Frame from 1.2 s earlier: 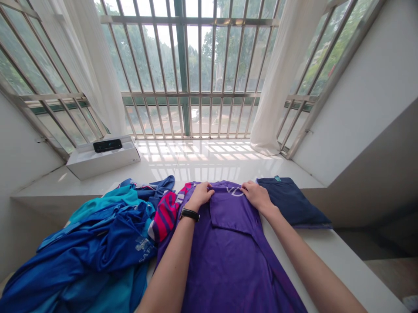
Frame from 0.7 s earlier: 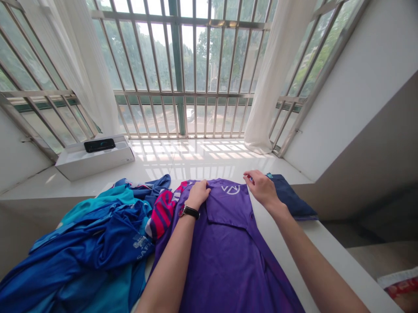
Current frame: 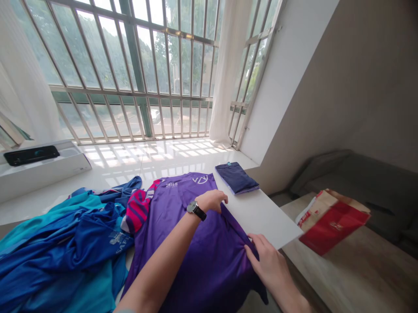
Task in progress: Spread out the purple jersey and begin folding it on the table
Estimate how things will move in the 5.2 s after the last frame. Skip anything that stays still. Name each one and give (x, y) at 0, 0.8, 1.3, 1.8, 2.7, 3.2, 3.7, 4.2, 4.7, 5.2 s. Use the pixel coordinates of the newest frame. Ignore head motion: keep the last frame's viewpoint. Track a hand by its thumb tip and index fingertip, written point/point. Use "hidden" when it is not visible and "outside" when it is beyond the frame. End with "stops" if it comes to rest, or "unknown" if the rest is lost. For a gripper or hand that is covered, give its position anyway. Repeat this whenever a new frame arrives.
purple jersey with pink striped sleeve: (193, 243) (195, 240) (197, 241) (196, 242) (197, 243) (195, 245) (194, 245) (198, 236) (193, 227) (192, 228)
left hand: (219, 213)/(228, 205) (219, 198)/(224, 199) (220, 204)/(225, 202) (218, 200)/(224, 201) (212, 198)/(220, 197) (205, 197)/(214, 197) (205, 188)/(205, 185) (184, 187)/(182, 186) (182, 184)/(183, 185) (180, 183)/(181, 177)
right hand: (248, 245)/(245, 238) (229, 216)/(233, 209) (236, 224)/(233, 219) (261, 259)/(260, 256) unknown

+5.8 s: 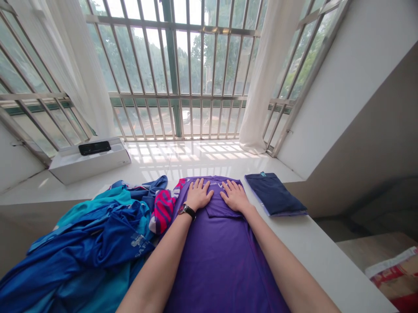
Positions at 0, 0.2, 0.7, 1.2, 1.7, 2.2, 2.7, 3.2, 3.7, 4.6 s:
purple jersey with pink striped sleeve: (217, 243) (217, 242) (217, 250) (215, 263) (217, 267) (217, 265) (225, 261) (224, 243) (216, 245) (216, 240)
left hand: (213, 191)/(210, 182) (214, 188)/(210, 180) (213, 187)/(210, 177) (241, 205)/(239, 195) (250, 224)/(242, 205) (222, 204)/(221, 192) (224, 215)/(218, 200) (220, 213)/(214, 199) (204, 196)/(201, 184) (171, 197)/(167, 198)
right hand: (221, 193)/(223, 183) (221, 190)/(222, 181) (244, 206)/(237, 198) (254, 246)/(247, 227) (280, 286)/(269, 254) (238, 252)/(239, 226) (249, 243)/(247, 226) (222, 191)/(224, 182) stops

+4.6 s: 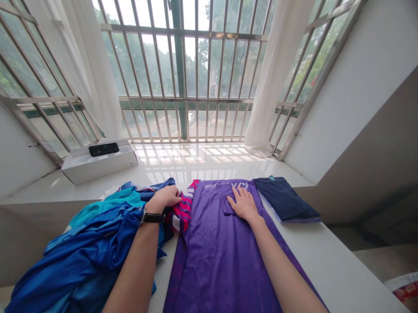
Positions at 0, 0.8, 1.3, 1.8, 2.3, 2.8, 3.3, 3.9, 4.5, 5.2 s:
left hand: (179, 199)/(176, 201) (196, 200)/(195, 200) (194, 214)/(196, 203) (213, 206)/(217, 203) (206, 198)/(209, 195) (208, 198)/(212, 193) (200, 190)/(201, 188) (203, 197)/(201, 192) (200, 183)/(196, 185) (193, 180)/(194, 179)
right hand: (228, 197)/(233, 188) (230, 194)/(231, 186) (229, 196)/(229, 189) (225, 190)/(223, 193) (222, 206)/(228, 208) (238, 201)/(237, 200) (231, 189)/(234, 191) (227, 189)/(228, 190) (232, 184)/(234, 186) (233, 191)/(237, 192)

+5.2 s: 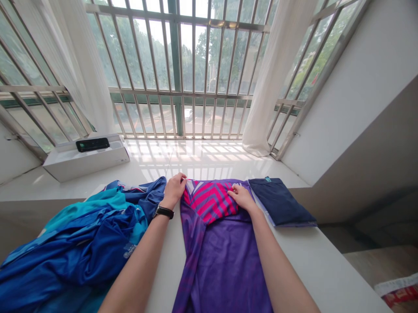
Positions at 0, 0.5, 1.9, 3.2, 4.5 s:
left hand: (185, 179)/(186, 178) (183, 184)/(183, 180) (192, 200)/(191, 199) (185, 204)/(181, 206) (198, 203)/(192, 203)
right hand: (227, 192)/(231, 193) (224, 199)/(231, 199) (233, 196)/(236, 200) (250, 203)/(253, 205) (240, 203)/(242, 198)

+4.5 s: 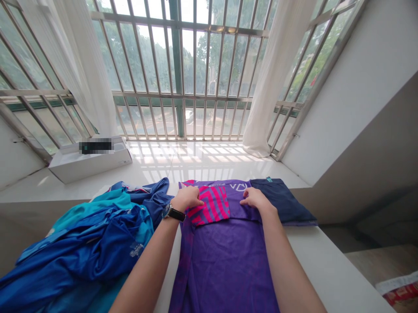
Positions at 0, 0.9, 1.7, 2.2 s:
left hand: (201, 203)/(195, 204) (190, 185)/(187, 187) (194, 187)/(193, 179) (204, 251)/(191, 228)
right hand: (242, 204)/(243, 198) (224, 195)/(225, 200) (203, 200)/(208, 188) (203, 201)/(209, 189)

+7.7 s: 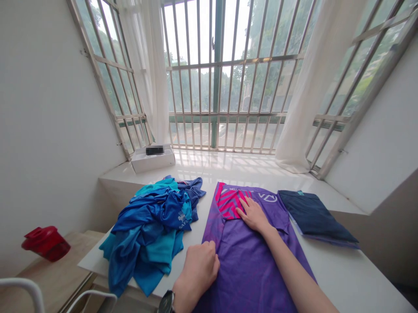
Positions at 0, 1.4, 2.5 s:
purple jersey with pink striped sleeve: (250, 250) (245, 238) (244, 235)
left hand: (215, 254)/(214, 257) (219, 187)/(217, 186) (209, 186)/(212, 187)
right hand: (237, 208)/(240, 199) (238, 208)/(242, 199) (246, 193)/(247, 192)

